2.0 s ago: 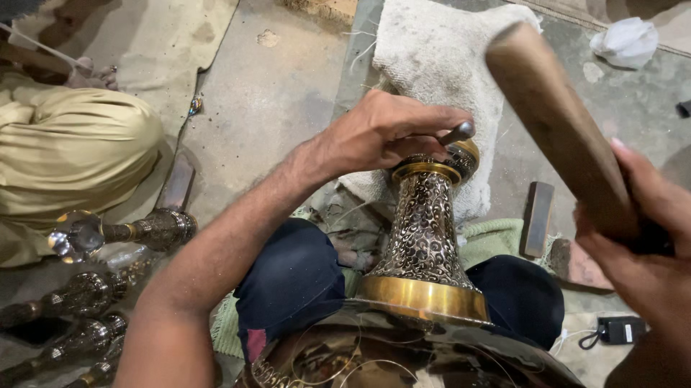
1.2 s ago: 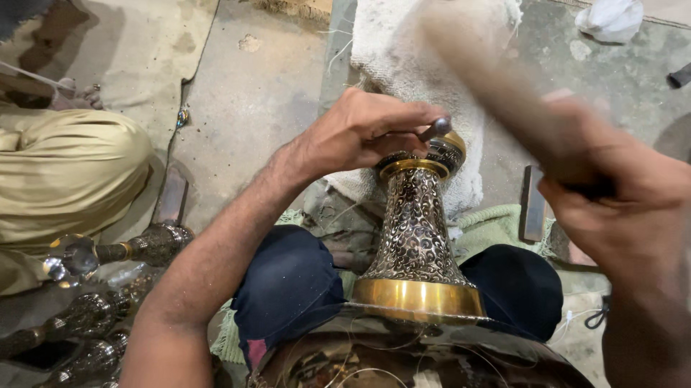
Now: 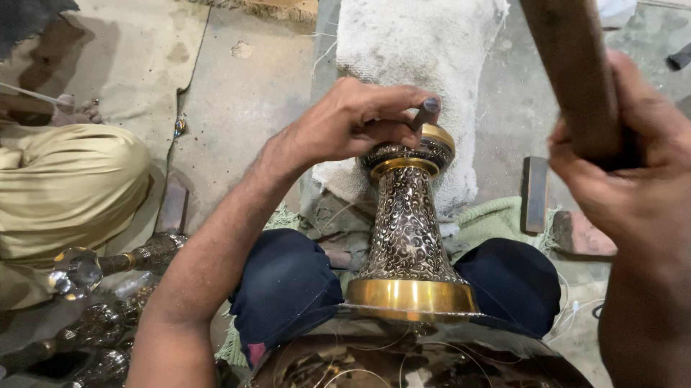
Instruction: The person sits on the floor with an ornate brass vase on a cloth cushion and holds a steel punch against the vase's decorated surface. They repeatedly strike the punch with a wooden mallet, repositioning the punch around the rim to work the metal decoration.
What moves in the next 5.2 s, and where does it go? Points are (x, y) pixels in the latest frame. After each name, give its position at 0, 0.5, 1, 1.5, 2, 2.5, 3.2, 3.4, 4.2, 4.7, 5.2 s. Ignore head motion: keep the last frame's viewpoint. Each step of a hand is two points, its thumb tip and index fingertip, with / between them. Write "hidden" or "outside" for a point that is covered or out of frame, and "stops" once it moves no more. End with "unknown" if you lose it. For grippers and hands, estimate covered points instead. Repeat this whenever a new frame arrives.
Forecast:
wooden mallet stick: (574, 65) (532, 80) (516, 94) (478, 116) (476, 127) (581, 97) (566, 116) (556, 113) (493, 143) (601, 122) (498, 149)
steel punch: (423, 115) (428, 123) (428, 128) (425, 132) (419, 134) (435, 119) (438, 135) (443, 135) (436, 140) (443, 137) (435, 134)
left hand: (409, 136)/(436, 99) (419, 138)/(442, 117) (420, 144)/(441, 110) (411, 141)/(435, 120) (411, 143)/(434, 127) (419, 136)/(448, 108) (423, 153)/(452, 118) (432, 155)/(461, 117) (429, 143)/(451, 129) (423, 152)/(453, 124) (431, 140)/(456, 130)
right hand: (549, 142)/(560, 85) (551, 162)/(572, 82) (534, 171)/(563, 97) (544, 170)/(547, 119) (547, 158)/(536, 118) (569, 162)/(603, 104) (531, 187)/(564, 147) (531, 189)/(556, 158) (535, 208)/(539, 195) (534, 186)/(542, 189) (558, 182)/(558, 172)

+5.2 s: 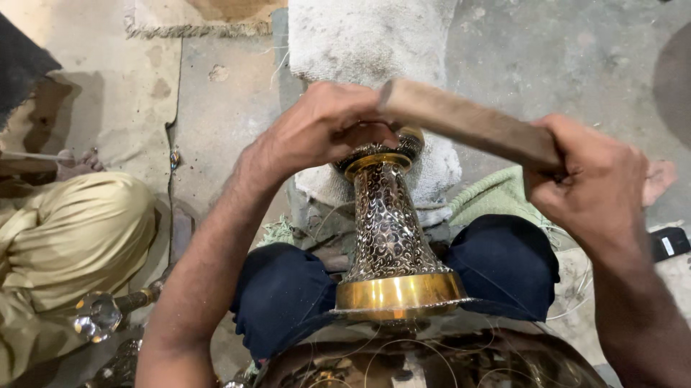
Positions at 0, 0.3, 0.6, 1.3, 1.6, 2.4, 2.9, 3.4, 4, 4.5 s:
wooden mallet stick: (471, 126) (604, 74) (610, 77) (628, 162) (604, 94) (493, 116) (556, 111) (536, 130) (571, 83) (520, 106)
steel punch: (396, 126) (412, 111) (411, 112) (425, 105) (428, 126) (431, 127) (432, 131) (431, 132) (435, 118) (437, 121)
left hand: (395, 132)/(415, 118) (394, 130)/(423, 93) (393, 133)/(420, 97) (416, 133)/(440, 103) (416, 151)/(445, 109) (423, 148)/(443, 113) (416, 152)/(439, 119) (413, 152)/(439, 123) (418, 136)/(449, 110) (428, 137)/(449, 116)
right hand: (537, 149)/(535, 139) (518, 151)/(527, 141) (518, 151)/(529, 145) (543, 209)/(563, 172) (531, 188)/(542, 168) (512, 164)/(516, 154) (498, 170)/(506, 164) (504, 162)/(516, 154) (516, 153)/(525, 148) (511, 162)/(518, 150)

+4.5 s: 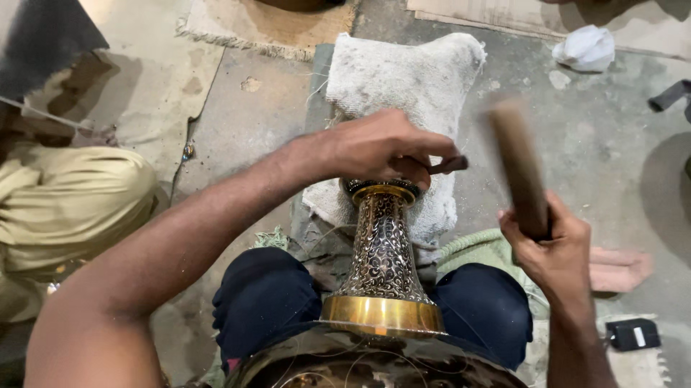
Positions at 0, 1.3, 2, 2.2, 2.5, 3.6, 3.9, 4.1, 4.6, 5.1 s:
wooden mallet stick: (520, 170) (510, 183) (570, 188) (545, 180) (576, 185) (586, 154) (531, 166) (532, 165) (544, 161) (573, 134)
steel punch: (447, 166) (456, 178) (455, 178) (459, 169) (463, 173) (452, 140) (452, 143) (450, 142) (445, 139) (437, 136)
left hand: (436, 178)/(458, 165) (439, 191)/(471, 170) (430, 191)/(465, 170) (441, 183)/(474, 165) (440, 181)/(472, 168) (436, 161)/(459, 130) (433, 163)/(458, 132) (432, 156)/(461, 133) (429, 159)/(449, 128) (422, 154)/(445, 127)
right hand: (506, 219)/(513, 209) (504, 220)/(506, 207) (503, 213)/(514, 209) (506, 213)/(514, 210) (498, 216)/(510, 215) (549, 220)/(576, 169) (540, 228)/(556, 170) (544, 224)/(559, 167) (552, 221)/(566, 167) (549, 200)/(576, 148)

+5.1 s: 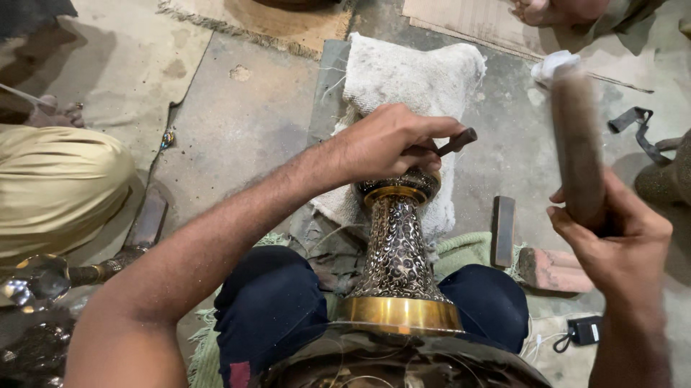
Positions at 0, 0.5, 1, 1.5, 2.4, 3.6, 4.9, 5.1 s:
wooden mallet stick: (580, 151) (556, 165) (548, 167) (593, 128) (529, 144) (530, 137) (474, 120) (453, 119)
steel punch: (455, 143) (447, 142) (442, 142) (436, 142) (425, 145) (408, 146) (388, 151) (381, 154)
left hand: (438, 160)/(464, 135) (426, 152)/(454, 132) (428, 160)/(452, 129) (419, 160)/(443, 130) (412, 160)/(430, 132) (399, 164)/(413, 135) (383, 165)/(394, 141) (378, 174)/(386, 142)
right hand: (554, 210)/(582, 164) (571, 211)/(588, 164) (577, 207)/(587, 155) (580, 199)/(591, 163) (572, 195)/(570, 135) (571, 180)/(559, 127) (525, 166)/(495, 105) (509, 164)/(474, 105)

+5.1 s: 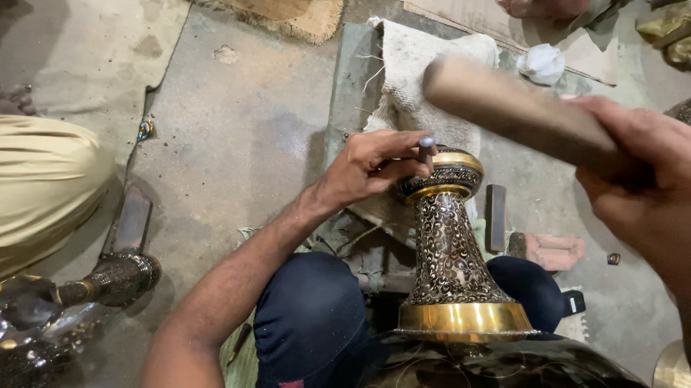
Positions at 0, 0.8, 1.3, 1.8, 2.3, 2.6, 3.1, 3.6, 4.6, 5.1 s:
wooden mallet stick: (529, 119) (472, 116) (458, 137) (674, 311) (631, 351) (614, 339) (565, 372) (589, 362) (623, 338) (638, 233)
steel punch: (424, 151) (410, 156) (404, 159) (225, 236) (232, 381) (244, 384) (240, 378) (236, 373) (356, 184) (517, 170)
large ornate brass vase: (463, 319) (463, 319) (463, 319) (463, 319) (438, 307) (444, 304) (447, 307) (434, 302) (457, 315) (457, 315)
left hand: (420, 171)/(432, 139) (412, 176)/(422, 151) (407, 176)/(411, 169) (261, 234)/(228, 224) (245, 377)/outside (234, 385)/outside (252, 372)/(253, 346) (235, 335)/(256, 297) (377, 190)/(387, 160) (499, 174)/(535, 158)
right hand: (585, 166)/(564, 106) (542, 144)/(516, 87) (554, 153)/(500, 107) (654, 290)/(682, 258) (650, 372)/(656, 351) (657, 370)/(652, 350) outside (633, 382)/(632, 355) (648, 330)/(633, 329) (607, 273)/(614, 245)

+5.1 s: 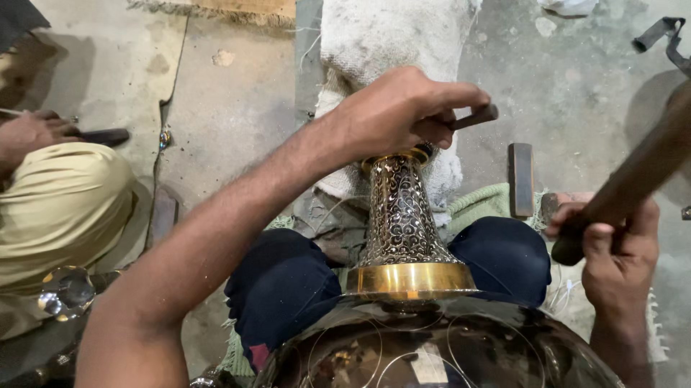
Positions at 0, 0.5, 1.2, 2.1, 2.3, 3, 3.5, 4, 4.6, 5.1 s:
wooden mallet stick: (632, 172) (604, 161) (590, 176) (623, 183) (594, 197) (580, 184) (617, 180) (572, 176) (555, 162) (510, 165)
steel punch: (471, 120) (476, 150) (474, 147) (467, 144) (465, 144) (457, 144) (448, 143) (438, 146) (428, 147) hidden
left hand: (454, 127)/(488, 102) (462, 145)/(494, 133) (459, 144)/(490, 133) (449, 142)/(475, 130) (450, 137)/(474, 132) (431, 128)/(467, 125) (427, 144)/(455, 126) (412, 143)/(440, 124) (406, 148)/(430, 127) (398, 153)/(417, 131)
right hand: (595, 223)/(608, 190) (543, 208)/(558, 205) (539, 196)/(546, 199) (555, 199)/(569, 194) (556, 203)/(572, 202) (569, 202)/(589, 190) (573, 199)/(594, 182) (566, 193)/(582, 191) (545, 182)/(563, 173) (559, 177)/(571, 173)

